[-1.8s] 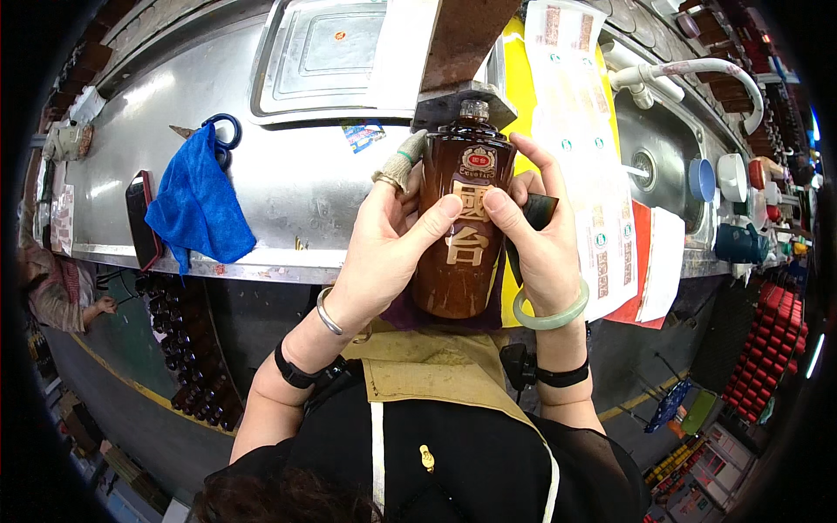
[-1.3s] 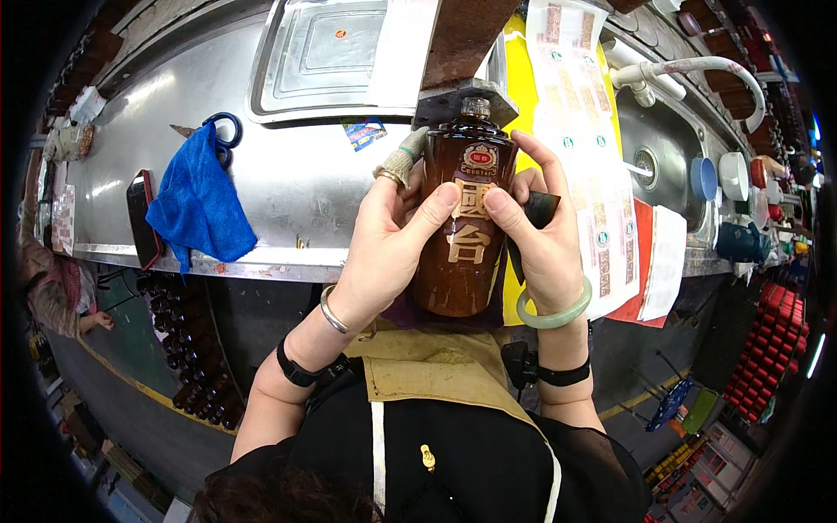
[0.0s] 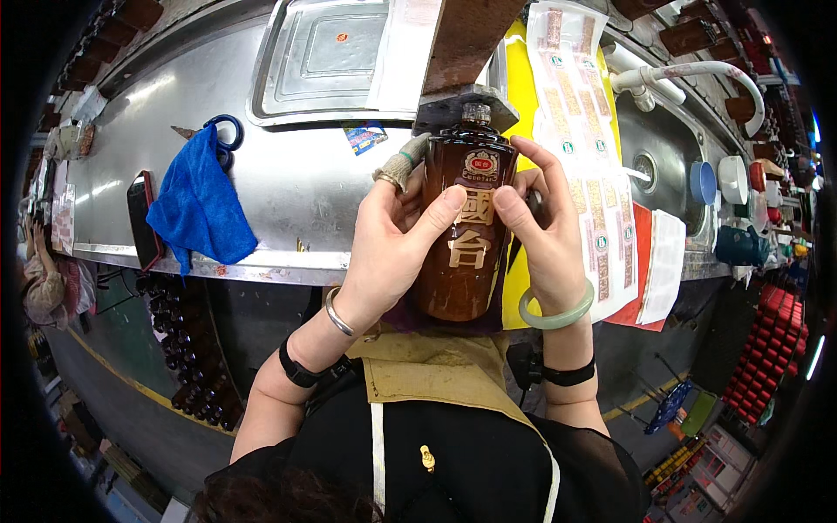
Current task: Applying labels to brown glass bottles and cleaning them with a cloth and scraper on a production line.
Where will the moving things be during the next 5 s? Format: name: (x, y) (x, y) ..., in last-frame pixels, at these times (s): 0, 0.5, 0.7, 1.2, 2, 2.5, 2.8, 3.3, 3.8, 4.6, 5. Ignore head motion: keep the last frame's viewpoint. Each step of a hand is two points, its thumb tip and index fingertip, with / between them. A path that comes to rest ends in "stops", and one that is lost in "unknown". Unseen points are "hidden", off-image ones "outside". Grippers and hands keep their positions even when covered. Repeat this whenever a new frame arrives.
dark green scraper card: (536, 209) (473, 175) (481, 155) (570, 157) (526, 240) (528, 240) (527, 238) (527, 238) (537, 238) (525, 240) (542, 183)
left hand: (460, 195)/(432, 145) (479, 212)/(436, 147) (477, 214)/(432, 146) (448, 206)/(423, 145) (458, 233)/(429, 165) (457, 231)/(429, 165) (452, 213)/(428, 159) (458, 208)/(434, 157) (450, 219)/(430, 160) (454, 231)/(424, 161) (473, 248)/(427, 162)
right hand: (494, 192)/(513, 145) (498, 166)/(462, 140) (481, 165)/(463, 134) (576, 141)/(562, 123) (475, 235)/(504, 183) (479, 233)/(503, 184) (479, 227)/(501, 183) (478, 226)/(504, 183) (513, 215)/(499, 192) (480, 232)/(500, 189) (543, 182)/(575, 117)

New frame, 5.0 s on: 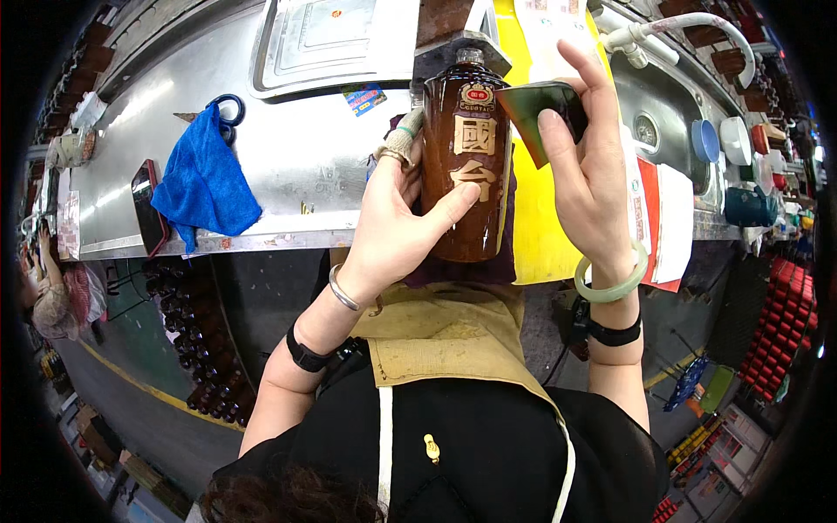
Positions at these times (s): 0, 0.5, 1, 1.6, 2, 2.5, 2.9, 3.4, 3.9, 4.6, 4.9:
dark green scraper card: (539, 115) (477, 254) (524, 147) (542, 85) (508, 42) (464, 139) (465, 201) (465, 273) (541, 148) (537, 155) (543, 155)
left hand: (477, 189)/(427, 116) (468, 241)/(433, 141) (452, 232)/(447, 155) (463, 230)/(421, 141) (468, 233)/(404, 139) (454, 232)/(412, 147) (463, 238)/(416, 140) (463, 245)/(421, 141) (468, 130)/(431, 77) (446, 122)/(434, 79) (470, 205)/(460, 117)
right hand: (539, 114)/(562, 52) (512, 256)/(501, 237) (519, 144)/(540, 119) (546, 91)/(544, 48) (525, 53)/(515, 36) (502, 174)/(484, 161) (505, 205)/(486, 202) (506, 245)/(493, 243) (493, 130)/(518, 128) (493, 136)/(512, 136) (518, 133)/(511, 134)

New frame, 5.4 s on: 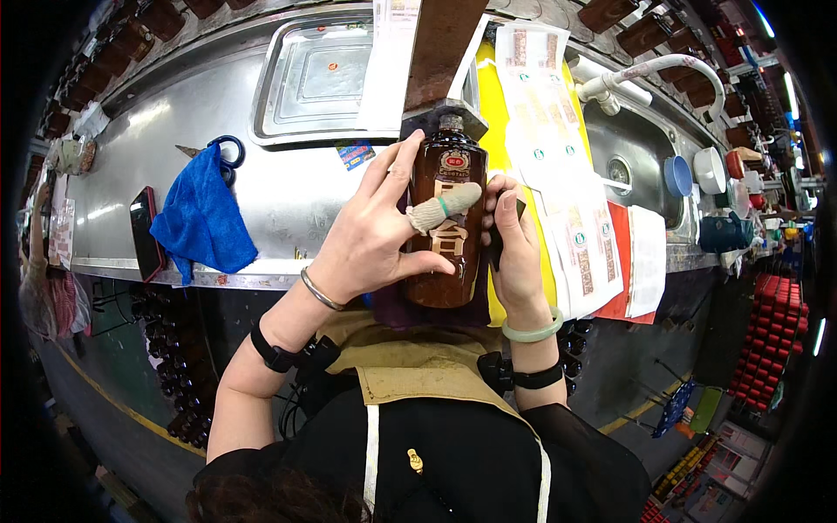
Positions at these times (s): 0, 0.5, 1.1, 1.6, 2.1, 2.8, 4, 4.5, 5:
brown glass bottle with gold characters: (446, 214) (445, 212) (444, 212) (448, 212) (447, 211) (445, 211) (429, 209) (427, 209) (446, 217)
dark green scraper card: (504, 229) (497, 219) (497, 219) (498, 220) (498, 219) (450, 124) (611, 172) (600, 185) (579, 206)
left hand: (455, 273)/(457, 187) (444, 207)/(453, 153) (442, 210)/(447, 146) (423, 276)/(442, 212) (440, 226)/(415, 173) (330, 192)/(392, 173) (333, 188)/(377, 174) (334, 189)/(378, 178) (393, 222)/(385, 167)
right hand: (503, 188)/(485, 188) (528, 195)/(484, 186) (516, 195)/(483, 190) (525, 192)/(485, 189) (519, 191)/(484, 186) (476, 142)/(467, 122) (608, 158)/(605, 158) (591, 198)/(595, 194) (606, 201)/(608, 198)

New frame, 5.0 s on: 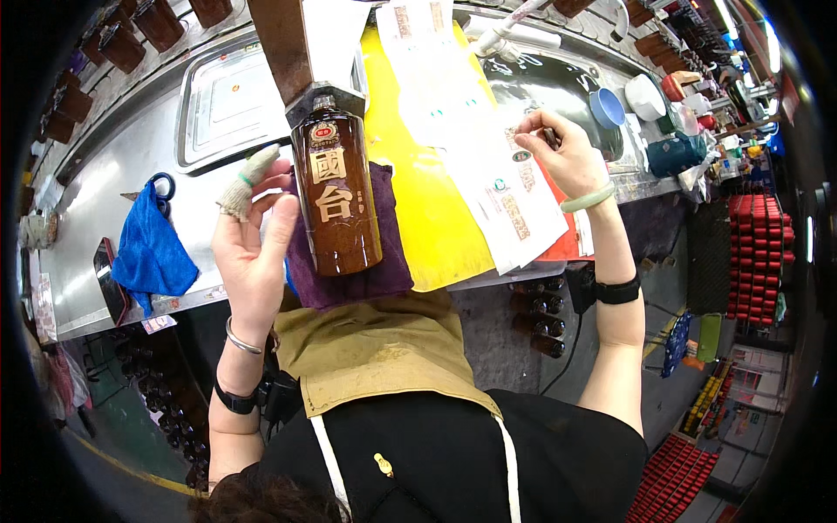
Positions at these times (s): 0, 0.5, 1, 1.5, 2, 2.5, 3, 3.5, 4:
dark green scraper card: (489, 152) (425, 196) (438, 215) (437, 253) (431, 236) stops
gold label strip with green emblem: (522, 158) (352, 194) (340, 237) (348, 237) (359, 235) stops
left hand: (283, 202)/(269, 156) (373, 210)/(353, 160) (278, 237)/(278, 215) (283, 237)/(304, 211) (319, 244)/(309, 220) stops
right hand: (518, 140)/(520, 137) (387, 221)/(385, 200) (397, 228)/(412, 225) (405, 219)/(399, 223) (385, 227)/(393, 232) stops

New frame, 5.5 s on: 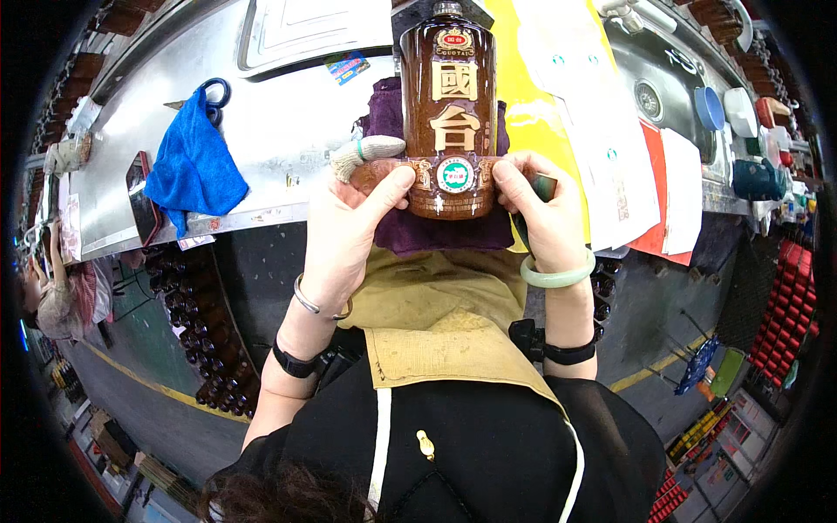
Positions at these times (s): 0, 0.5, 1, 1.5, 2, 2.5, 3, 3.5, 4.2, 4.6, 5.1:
dark green scraper card: (540, 191) (540, 190) (540, 190) (541, 191) (543, 189) (546, 188) (516, 192) (498, 192) (533, 194) (554, 180) (520, 186)
gold label strip with green emblem: (455, 175) (455, 175) (457, 175) (456, 174) (460, 174) (460, 174) (459, 175) (462, 175) (440, 174) (432, 174) (442, 178)
left hand: (402, 173)/(397, 145) (404, 173)/(399, 145) (408, 174)/(401, 145) (407, 173)/(399, 144) (410, 174)/(401, 143) (413, 174)/(401, 142) (410, 174)/(399, 143) (446, 240)/(409, 145) (446, 203)/(439, 142) (431, 206)/(408, 142) (436, 203)/(420, 155)
right hand: (494, 166)/(490, 175) (495, 167)/(491, 176) (497, 165)/(492, 177) (494, 165)/(490, 176) (496, 165)/(492, 172) (497, 165)/(505, 161) (517, 176)/(522, 150) (453, 203)/(507, 108) (457, 226)/(490, 118) (491, 173)/(516, 125) (455, 178)/(482, 130)

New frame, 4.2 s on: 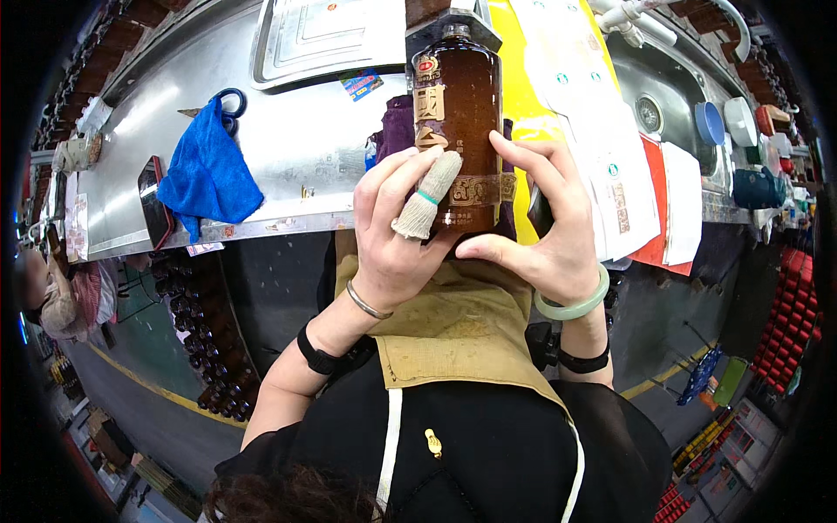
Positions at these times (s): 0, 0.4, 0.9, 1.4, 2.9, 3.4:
dark green scraper card: (538, 209) (557, 196) (525, 202) (517, 220) (528, 193) (522, 196)
gold label strip with green emblem: (451, 190) (442, 190) (452, 194) (433, 193) (447, 190) (462, 192)
left hand: (455, 218)/(451, 160) (441, 219)/(421, 159) (446, 217)/(432, 172) (462, 239)/(466, 185) (463, 220)/(410, 121) (452, 182)/(412, 114)
right hand: (466, 239)/(498, 138) (498, 189)/(522, 143) (464, 194)/(490, 148) (513, 177)/(509, 143) (540, 180)/(540, 153) (475, 187)/(498, 178)

